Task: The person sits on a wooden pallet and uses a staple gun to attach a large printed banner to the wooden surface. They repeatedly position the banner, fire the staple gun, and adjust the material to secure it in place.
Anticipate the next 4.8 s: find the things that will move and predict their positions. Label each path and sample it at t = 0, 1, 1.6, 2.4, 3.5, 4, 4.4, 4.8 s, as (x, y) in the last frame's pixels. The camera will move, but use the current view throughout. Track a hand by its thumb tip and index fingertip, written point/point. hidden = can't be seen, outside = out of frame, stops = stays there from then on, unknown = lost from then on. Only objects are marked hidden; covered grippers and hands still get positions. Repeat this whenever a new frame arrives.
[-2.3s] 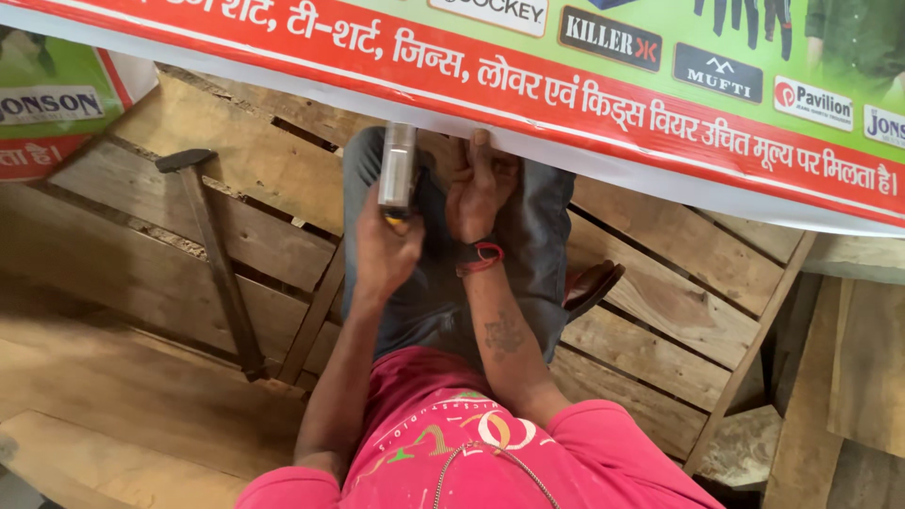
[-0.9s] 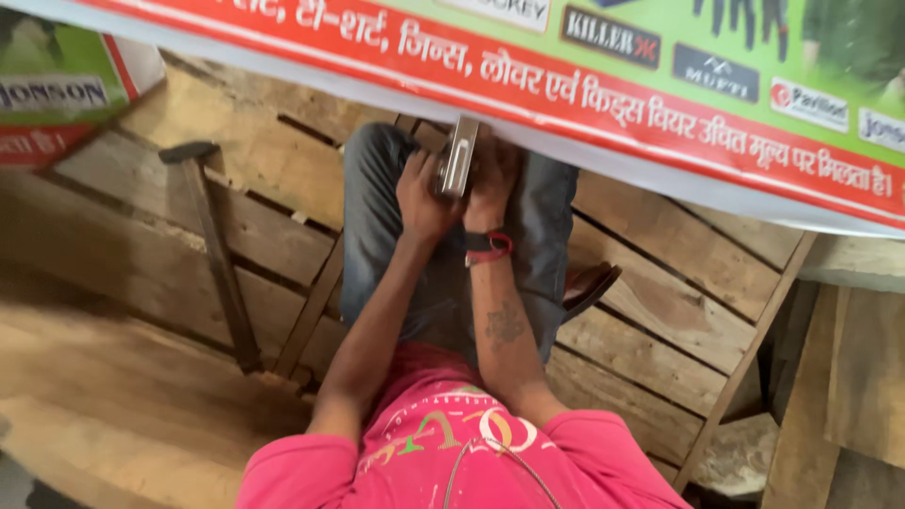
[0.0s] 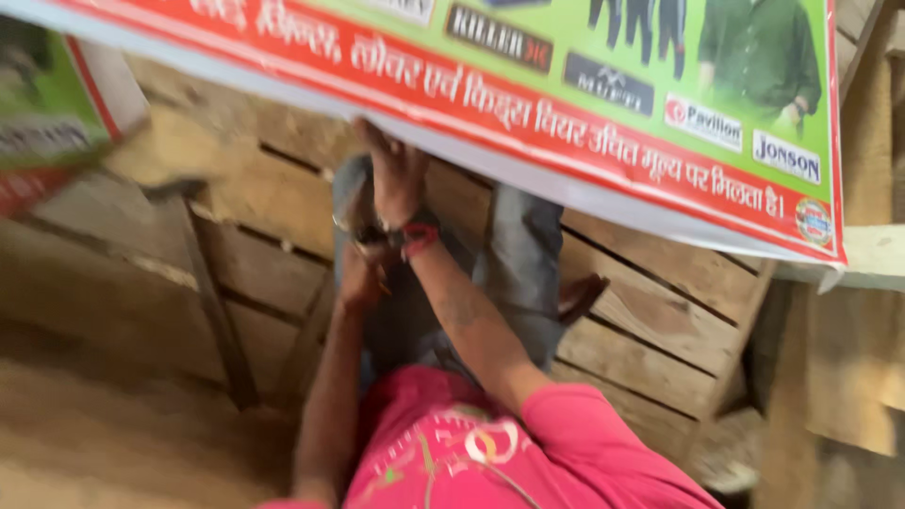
silver staple gun: (361, 219) (388, 211) (389, 209) (439, 197) (429, 182) (393, 212) (402, 207) (399, 202)
large green and red printed banner: (523, 78) (535, 92) (536, 91) (532, 95) (525, 102) (523, 99) (532, 91) (508, 100)
left hand: (389, 241)/(389, 236) (407, 249)/(406, 222) (409, 246)/(406, 217) (429, 242)/(424, 190) (442, 197)/(420, 193) (410, 233)/(413, 228) (415, 228)/(416, 209) (416, 232)/(418, 226)
right hand: (359, 120)/(380, 114) (464, 171)/(483, 163) (468, 168)/(482, 167) (465, 164)/(469, 157) (456, 159)/(459, 146) (454, 156)/(469, 149) (501, 149)/(502, 136) (446, 149)/(442, 137)

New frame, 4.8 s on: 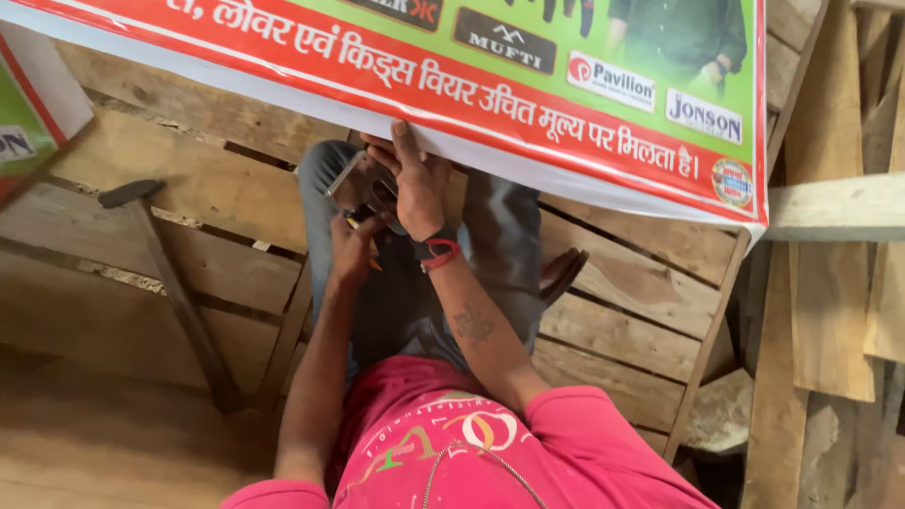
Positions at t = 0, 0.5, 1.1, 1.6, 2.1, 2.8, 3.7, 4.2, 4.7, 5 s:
silver staple gun: (362, 187) (371, 193) (374, 197) (399, 196) (413, 185) (411, 185) (251, 216) (248, 244) (248, 243) (254, 240)
large green and red printed banner: (460, 71) (463, 59) (460, 70) (464, 69) (465, 68) (462, 77) (457, 96) (469, 87) (459, 86) (459, 79)
left hand: (383, 216)/(384, 210) (387, 213)/(391, 206) (394, 236)/(394, 219) (401, 243)/(395, 189) (408, 232)/(400, 179) (412, 214)/(406, 189) (244, 226)/(255, 219) (224, 239)/(228, 247) (215, 235)/(203, 272) (223, 201)/(220, 197)
right hand: (399, 125)/(397, 114) (465, 144)/(475, 131) (443, 157)/(452, 146) (446, 158)/(440, 145) (441, 157)/(430, 148) (438, 160)/(428, 156) (423, 168)/(409, 167) (656, 211)/(680, 224) (724, 269)/(733, 265) (767, 245)/(733, 231)

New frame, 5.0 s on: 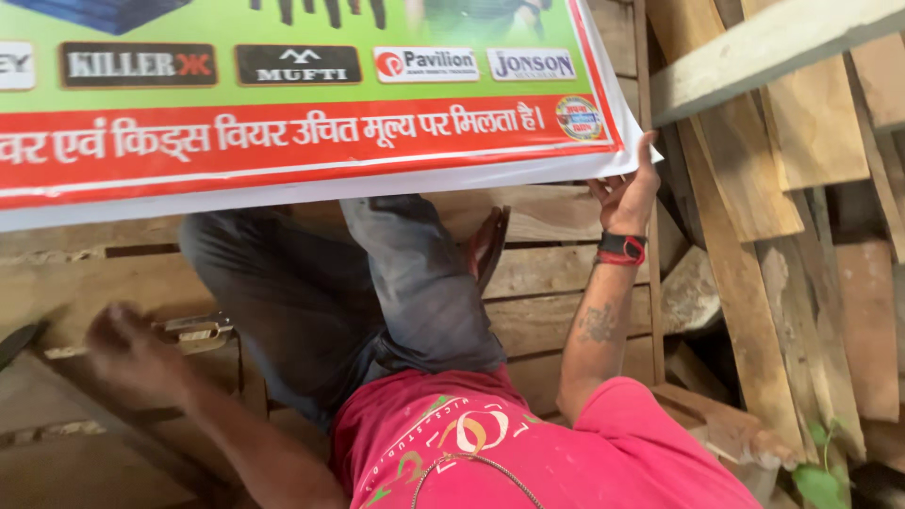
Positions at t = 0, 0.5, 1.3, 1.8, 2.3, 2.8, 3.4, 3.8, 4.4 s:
large green and red printed banner: (311, 92) (300, 74) (301, 75) (389, 29) (411, 7) (407, 35) (408, 29) (425, 23) (423, 38)
left hand: (118, 314)/(115, 310) (117, 188)/(132, 152) (148, 188)/(152, 179) (161, 67)/(165, 56) outside outside (256, 110)/(289, 117) (357, 113)/(363, 129) (370, 123)/(365, 143)
right hand: (653, 138)/(623, 135) (634, 137)/(624, 132) (630, 76)/(610, 103) (648, 106)/(626, 119) (642, 102)/(617, 105) (626, 118)/(594, 110) (573, 181)/(556, 173) (428, 198)/(412, 167) (374, 170)/(357, 150)

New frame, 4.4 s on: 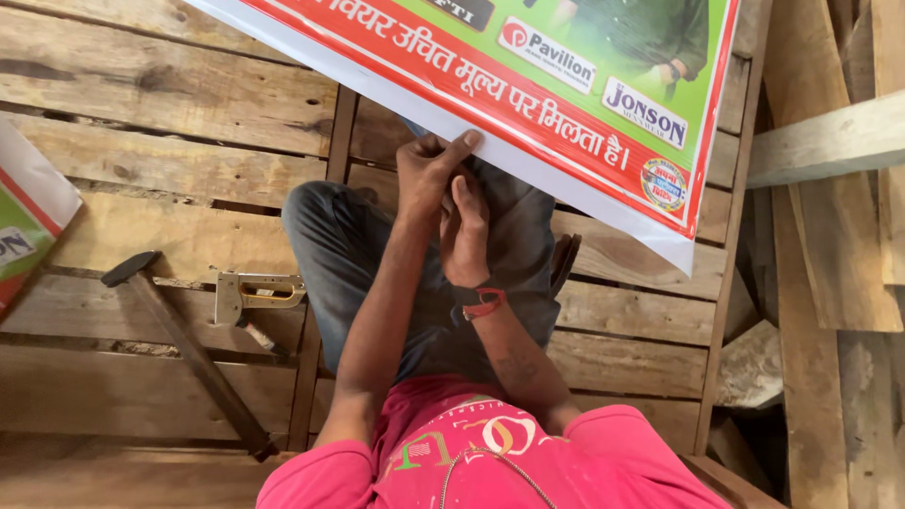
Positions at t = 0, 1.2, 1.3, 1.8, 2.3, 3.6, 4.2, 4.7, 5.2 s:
silver staple gun: (254, 297) (254, 297) (254, 297) (254, 297) (248, 294) (255, 276) (408, 181) (427, 174) (431, 175)
left hand: (469, 139)/(460, 157) (448, 137)/(447, 153) (448, 137)/(447, 151) (350, 186)/(351, 181) (253, 282)/(200, 317) (264, 273)/(264, 276) (399, 233)/(399, 175) (409, 223)/(411, 168) (436, 204)/(421, 177)
right hand: (463, 184)/(450, 161) (466, 140)/(463, 131) (466, 141)/(462, 133) (465, 155)/(481, 139) (461, 149)/(475, 140) (454, 144)/(463, 133) (457, 148)/(474, 134) (460, 147)/(469, 130) (464, 149)/(471, 137)

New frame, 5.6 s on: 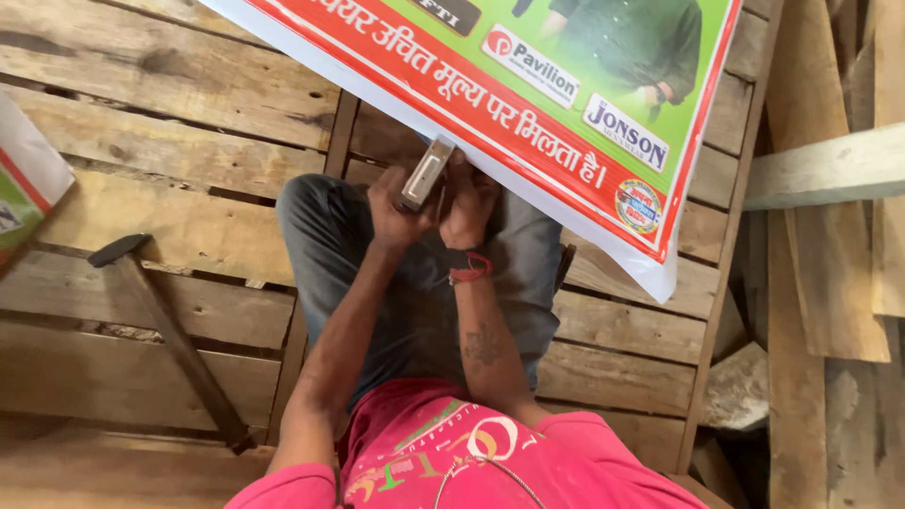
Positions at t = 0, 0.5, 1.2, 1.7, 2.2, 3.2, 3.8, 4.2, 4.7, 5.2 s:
silver staple gun: (426, 174) (356, 188) (234, 274) stops
wooden-handled hammer: (175, 342) (175, 342) (175, 342) (166, 338) (399, 170) (467, 175) (464, 145) (294, 132) (209, 302) (157, 321)
large green and red printed banner: (544, 82) (547, 75) (606, 36) (760, 16) (740, 22) (731, 27) (720, 18) (719, 27) (539, 19) (511, 40)
left hand: (437, 187)/(421, 178) (378, 218)/(369, 202) (219, 277)/(198, 277) (166, 302)/(144, 320) (373, 222)/(365, 180) (469, 163)/(455, 139) (455, 158)/(441, 127) (313, 181)/(295, 160) (221, 274)/(187, 286) (178, 288)/(149, 293)
right hand: (460, 158)/(467, 144) (457, 150)/(476, 125) (490, 102)/(530, 73) (591, 16)/outside (576, 26)/(590, 5) (573, 39)/(584, 24) (573, 34)/(584, 24) (554, 36)/(564, 18) (404, 37)/(403, 7) (367, 82)/(362, 55)

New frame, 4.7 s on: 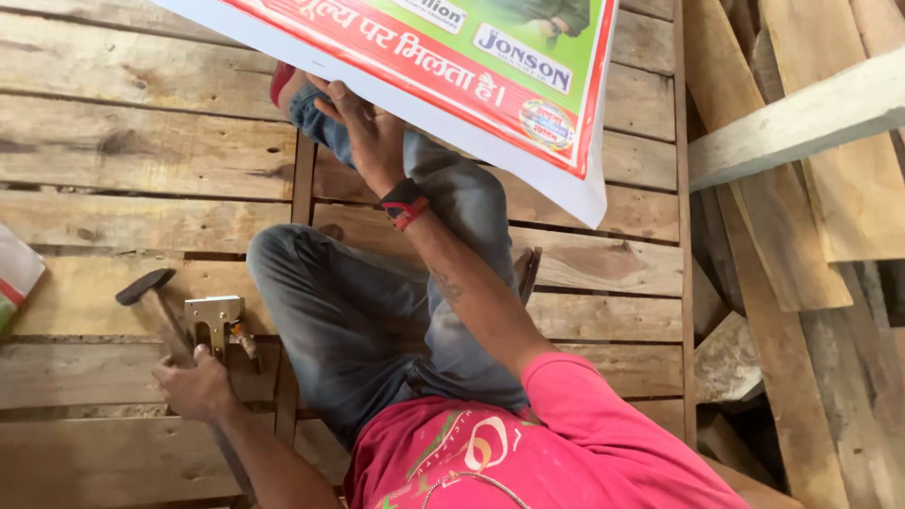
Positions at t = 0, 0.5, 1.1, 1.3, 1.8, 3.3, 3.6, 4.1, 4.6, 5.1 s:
silver staple gun: (218, 328) (218, 328) (218, 328) (218, 328) (211, 339) (284, 267) (287, 264) (302, 229) (332, 225) (366, 196)
wooden-handled hammer: (191, 370) (140, 399) stops
large green and red printed banner: (460, 57) (439, 78) (453, 85) (451, 87) (451, 94) (455, 95) (455, 95) (462, 100) (466, 111) (471, 108)
left hand: (201, 342)/(168, 359) (158, 363)/(129, 373) (269, 329)/(209, 341) (275, 332)/(203, 343) (249, 337)/(200, 337) (292, 299)/(283, 268) (297, 292)/(289, 261) (340, 271)/(317, 235) (367, 265)/(353, 241) (377, 254)/(378, 204)
right hand: (341, 90)/(336, 65) (314, 135)/(307, 111) (422, 159)/(415, 146) (424, 165)/(419, 150) (413, 171)/(418, 159) (440, 174)/(429, 165) (433, 174)/(441, 161) (432, 173)/(443, 165) (435, 171)/(449, 164) (439, 178)/(444, 174)

